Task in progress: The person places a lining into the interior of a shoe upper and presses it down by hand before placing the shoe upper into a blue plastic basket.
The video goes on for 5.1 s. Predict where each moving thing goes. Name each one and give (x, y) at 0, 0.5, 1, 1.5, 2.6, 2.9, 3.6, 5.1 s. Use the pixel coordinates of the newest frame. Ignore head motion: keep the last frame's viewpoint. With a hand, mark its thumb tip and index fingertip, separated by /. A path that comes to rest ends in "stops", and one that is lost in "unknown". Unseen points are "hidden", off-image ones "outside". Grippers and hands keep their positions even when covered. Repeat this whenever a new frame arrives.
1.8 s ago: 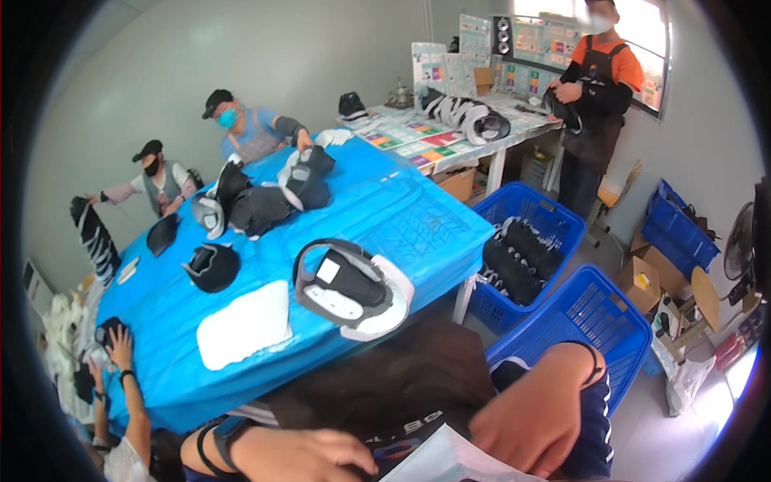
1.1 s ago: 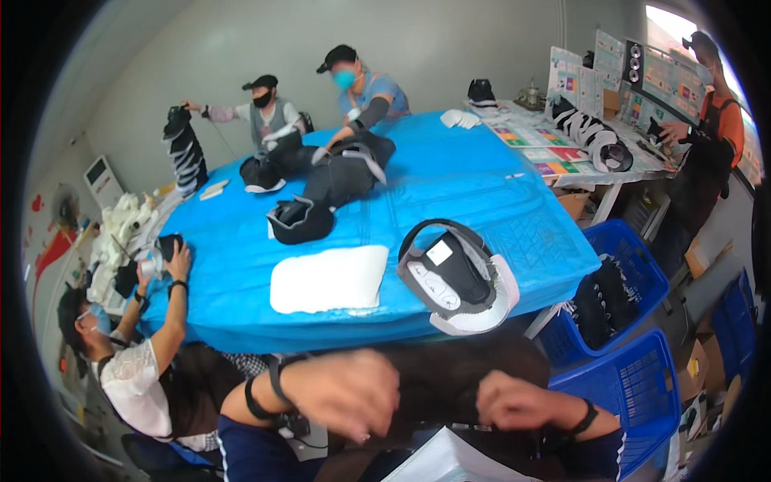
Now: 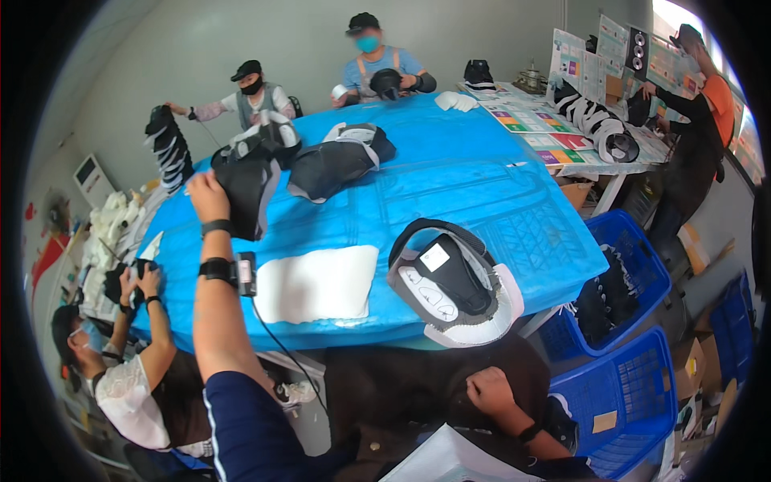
black shoe upper with grey and white interior: (453, 282) (456, 282) (632, 342) (631, 365) (462, 418) (460, 427) (496, 391) (501, 386)
black shoe upper with grey and white interior: (245, 190) (277, 179) (396, 332) (446, 277) (450, 287) stops
black shoe upper with grey and white interior: (328, 170) (328, 170) (328, 170) (328, 170) (328, 170) (328, 170) (328, 170) (175, 246)
left hand: (213, 169)/(210, 173) (134, 150)/(151, 142) (228, 235)/(254, 230) (399, 171)/(390, 172) (421, 427)/(423, 391) (416, 457)/(418, 403) (315, 225)/(306, 212) (240, 252)/(234, 235)
right hand: (472, 381)/(473, 382) (491, 262)/(503, 246) (627, 371)/(631, 358) (622, 402)/(628, 389) (504, 420)/(517, 389) (507, 436)/(516, 391) (512, 415)/(511, 385) (515, 405)/(510, 385)

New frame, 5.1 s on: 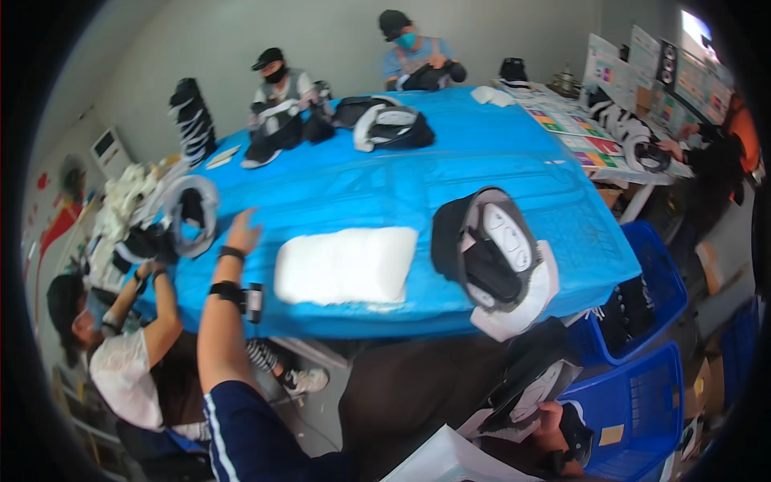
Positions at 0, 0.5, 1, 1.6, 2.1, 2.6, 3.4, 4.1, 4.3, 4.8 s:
black shoe upper with grey and white interior: (525, 383) (505, 403) (476, 419) (465, 421) (466, 424) (466, 424) (475, 430) stops
black shoe upper with grey and white interior: (190, 216) (229, 201) stops
white lining piece: (355, 265) (355, 265) (355, 265) (368, 252) (377, 241) (372, 245) (477, 469) (463, 446) (468, 448) (461, 448)
left hand: (260, 227)/(255, 209) (455, 444)/(469, 403) (378, 326)/(354, 299) (403, 267)/(378, 239) (376, 248)/(368, 240) (357, 249)/(345, 248) outside (473, 451)/(460, 427) (472, 460)/(468, 426) (465, 449)/(453, 429)
right hand: (538, 404)/(533, 383) (532, 398)/(545, 369) (507, 419)/(521, 385) (507, 422)/(507, 404) (508, 423)/(510, 403) (508, 425)/(509, 407) (493, 433)/(490, 393) (471, 450)/(469, 426) (478, 447)/(473, 428) (462, 458)/(474, 436)

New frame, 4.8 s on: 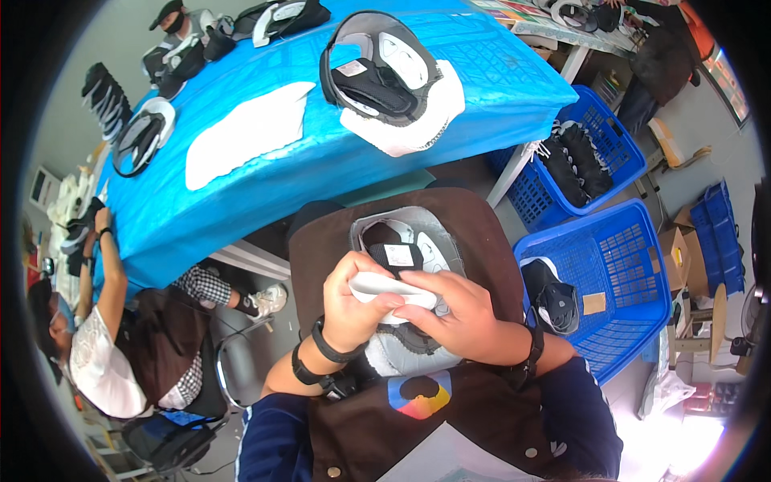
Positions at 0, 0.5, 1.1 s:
white lining piece: (393, 293) (395, 299) (413, 256)
left hand: (401, 297)/(381, 274) (399, 294)/(378, 286) (376, 273)/(375, 217)
right hand: (403, 312)/(407, 274) (408, 309)/(406, 289) (440, 265)/(441, 223)

